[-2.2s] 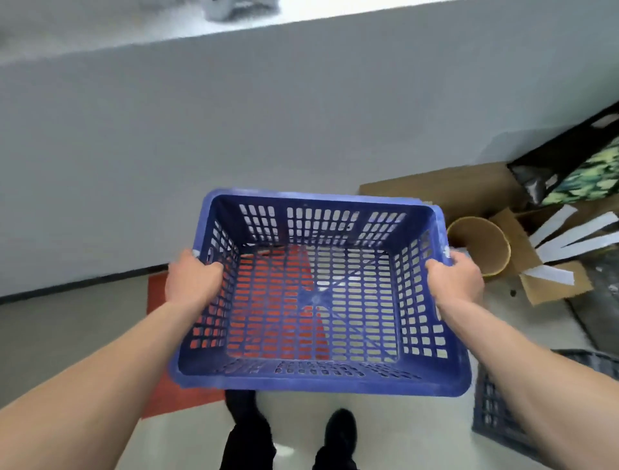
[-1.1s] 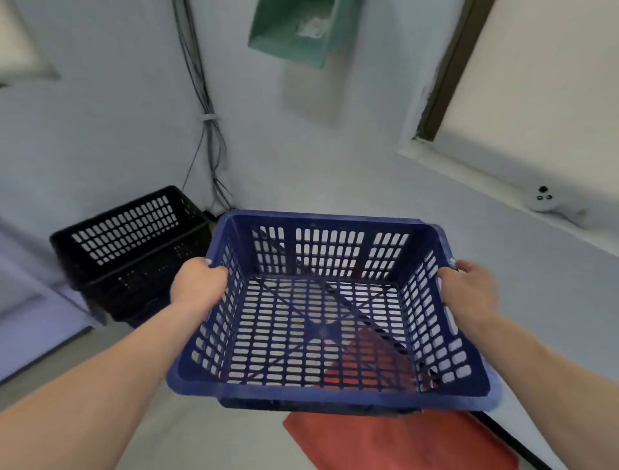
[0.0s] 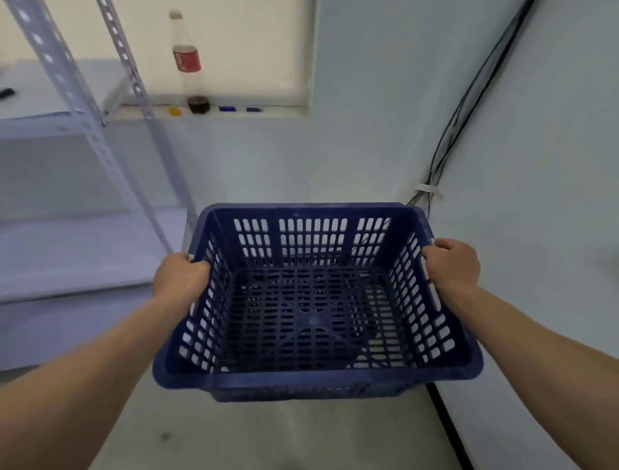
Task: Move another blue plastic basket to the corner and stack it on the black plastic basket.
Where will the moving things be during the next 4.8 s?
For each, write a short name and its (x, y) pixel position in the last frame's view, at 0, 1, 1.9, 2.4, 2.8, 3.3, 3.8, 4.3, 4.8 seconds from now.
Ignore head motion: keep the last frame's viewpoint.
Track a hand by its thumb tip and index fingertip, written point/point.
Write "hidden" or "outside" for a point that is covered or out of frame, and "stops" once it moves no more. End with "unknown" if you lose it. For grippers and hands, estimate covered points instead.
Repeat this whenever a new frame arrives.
blue plastic basket: (315, 302) (292, 252) (297, 253) (296, 254) (293, 252) (293, 250) (297, 255) stops
left hand: (204, 265)/(207, 268) (211, 248)/(215, 245) (212, 253)/(218, 247) (209, 254)/(207, 241) (205, 249)/(199, 238) (206, 249)/(207, 235) (209, 258)/(213, 240) (215, 265)/(213, 236) (212, 267)/(210, 236)
right hand: (427, 251)/(422, 257) (367, 224)/(366, 220) (377, 231)/(371, 219) (380, 235)/(375, 223) (377, 232)/(374, 221) (375, 236)/(371, 223) (375, 245)/(368, 224) (375, 243)/(372, 218) (378, 248)/(374, 219)

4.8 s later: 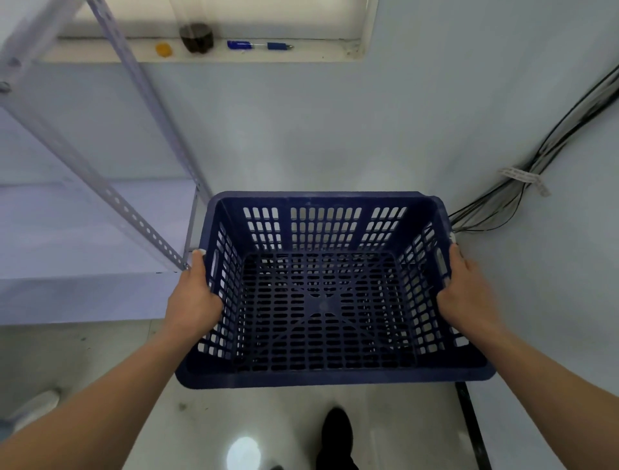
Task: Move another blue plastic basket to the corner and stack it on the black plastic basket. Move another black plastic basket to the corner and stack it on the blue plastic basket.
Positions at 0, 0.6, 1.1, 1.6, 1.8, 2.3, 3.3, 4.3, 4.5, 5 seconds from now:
blue plastic basket: (327, 291) (327, 290) (315, 312) (318, 313) (320, 314) (318, 334) hidden hidden hidden hidden
left hand: (204, 298)/(205, 252) (204, 308)/(203, 255) (198, 345)/(196, 307) (198, 346)/(189, 302) (195, 345)/(188, 303) (234, 346)/(230, 307) unknown
right hand: (445, 286)/(446, 239) (444, 293)/(450, 249) (437, 335)/(458, 312) (441, 331)/(451, 318) (432, 332)/(448, 313) (411, 352)/(441, 318) unknown

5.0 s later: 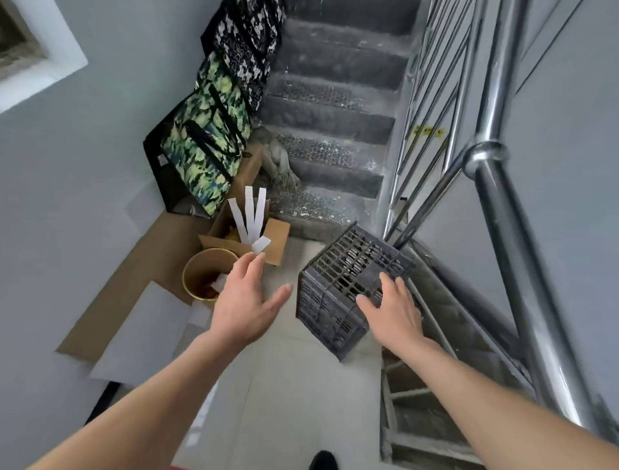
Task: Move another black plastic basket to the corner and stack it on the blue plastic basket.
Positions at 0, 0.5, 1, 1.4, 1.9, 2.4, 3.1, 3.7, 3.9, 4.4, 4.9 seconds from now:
black plastic basket with sailboat logo: (350, 289) (350, 289) (359, 279) (352, 274) (323, 301) (297, 330) (288, 344) (241, 358) (213, 363) (118, 416) outside
left hand: (289, 280)/(262, 250) (318, 255)/(301, 236) (322, 264)/(308, 249) (329, 265)/(314, 251) (301, 285)/(287, 286) (256, 328)/(250, 334) (231, 348)/(225, 351) (144, 394)/(140, 409) (86, 421)/(82, 440) outside unknown
right hand: (358, 293)/(383, 270) (371, 280)/(394, 282) (368, 290)/(392, 287) (370, 295)/(387, 275) (308, 310)/(309, 285) (314, 317)/(322, 301) (333, 316)/(345, 306) (293, 286)/(297, 287) (263, 274)/(266, 277) (153, 278)/(162, 274) outside

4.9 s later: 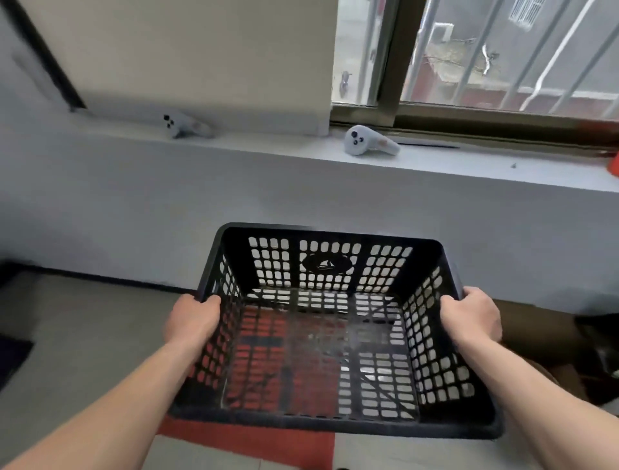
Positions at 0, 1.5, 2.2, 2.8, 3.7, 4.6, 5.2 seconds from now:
black plastic basket with sailboat logo: (329, 331) outside outside outside outside outside outside
left hand: (211, 297)/(204, 306) outside outside outside outside outside outside
right hand: (450, 296)/(454, 300) (33, 214)/(43, 223) outside outside outside outside outside

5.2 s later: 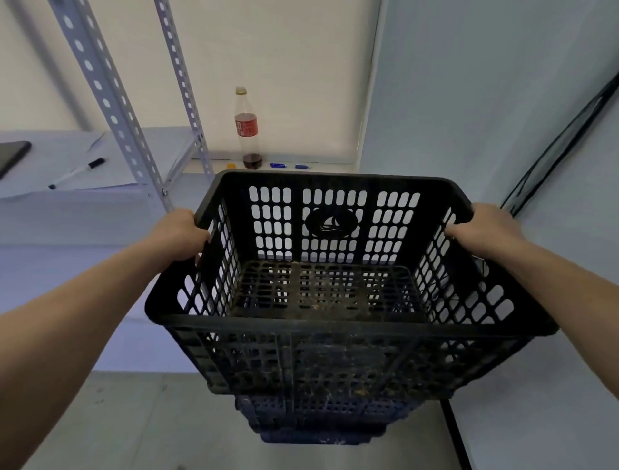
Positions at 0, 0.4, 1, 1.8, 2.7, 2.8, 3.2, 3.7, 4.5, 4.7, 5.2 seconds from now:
left hand: (201, 235)/(199, 235) (205, 227)/(203, 231) (205, 222)/(204, 226) (209, 224)/(207, 226) (201, 233)/(198, 224) (201, 229)/(196, 221) (201, 236)/(195, 224) (215, 235)/(212, 208) (204, 236)/(206, 209) (208, 232)/(208, 207) (206, 241)/(206, 216)
right hand: (446, 229)/(461, 229) (446, 222)/(461, 230) (447, 211)/(459, 219) (442, 237)/(465, 214) (453, 240)/(466, 224) (449, 234)/(461, 216) (457, 242)/(471, 209) (462, 244)/(472, 204) (464, 249)/(474, 208) (463, 245)/(472, 205) (467, 239)/(470, 206)

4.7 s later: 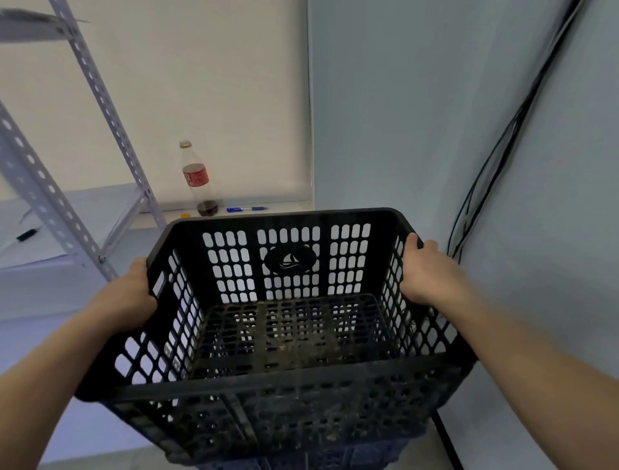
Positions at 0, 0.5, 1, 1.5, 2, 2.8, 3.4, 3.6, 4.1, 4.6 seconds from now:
black plastic basket with sailboat logo: (288, 339) (289, 340) (293, 346) (293, 345) (292, 345) (291, 343) (288, 358) (283, 366) (278, 387) (291, 392)
left hand: (147, 300)/(147, 272) (145, 311)/(145, 282) (146, 313)/(144, 282) (161, 316)/(144, 274) (161, 313)/(142, 271) (162, 323)/(136, 280) (248, 420)/(245, 369) (246, 409)/(202, 410) (239, 409)/(199, 406) (223, 414)/(192, 371)
right hand: (414, 277)/(416, 235) (417, 271)/(415, 236) (420, 278)/(416, 234) (402, 272)/(414, 251) (393, 288)/(407, 246) (395, 287)/(421, 239) (327, 324)/(343, 295) (283, 355)/(311, 351) (325, 402)/(383, 392) (344, 406)/(360, 358)

